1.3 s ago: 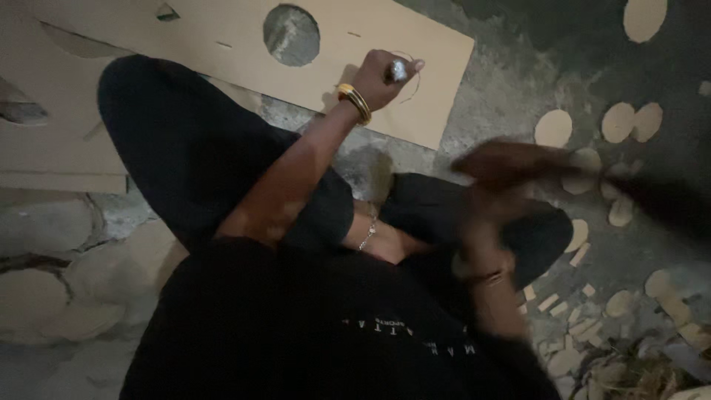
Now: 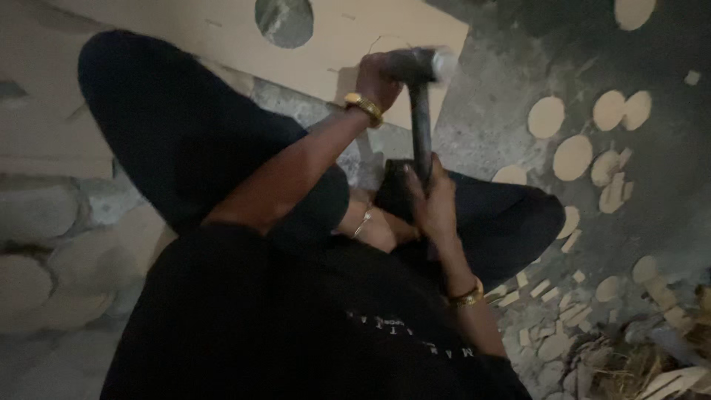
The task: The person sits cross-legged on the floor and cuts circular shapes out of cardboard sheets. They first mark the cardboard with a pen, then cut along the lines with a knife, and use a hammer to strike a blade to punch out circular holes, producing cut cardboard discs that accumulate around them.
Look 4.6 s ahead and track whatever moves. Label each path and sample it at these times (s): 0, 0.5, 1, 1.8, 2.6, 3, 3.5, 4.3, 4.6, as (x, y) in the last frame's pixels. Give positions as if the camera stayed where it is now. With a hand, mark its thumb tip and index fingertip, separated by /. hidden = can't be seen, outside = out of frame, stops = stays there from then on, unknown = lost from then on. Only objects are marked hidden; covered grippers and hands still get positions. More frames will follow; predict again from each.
steel sledge hammer: (420, 111) (420, 168) (421, 163) (413, 150) (426, 164) (424, 162) (425, 165) (439, 143) (473, 173)
metal chisel: hidden (370, 55) (370, 59) (404, 79) (381, 65) (378, 66) (379, 66) (392, 54) (432, 105)
left hand: (410, 55)/(403, 70) (393, 18)/(373, 42) (393, 22)/(375, 49) (423, 65)/(410, 74) (394, 32)/(384, 60) (387, 31)/(379, 63) (393, 38)/(384, 64) (415, 44)/(406, 55) (435, 108)/(425, 100)
right hand: (420, 166)/(424, 155) (404, 193)/(411, 200) (405, 191)/(412, 198) (398, 198)/(405, 195) (407, 192)/(414, 203) (405, 192)/(413, 205) (406, 194)/(414, 204) (422, 193)/(426, 197) (441, 207)/(444, 221)

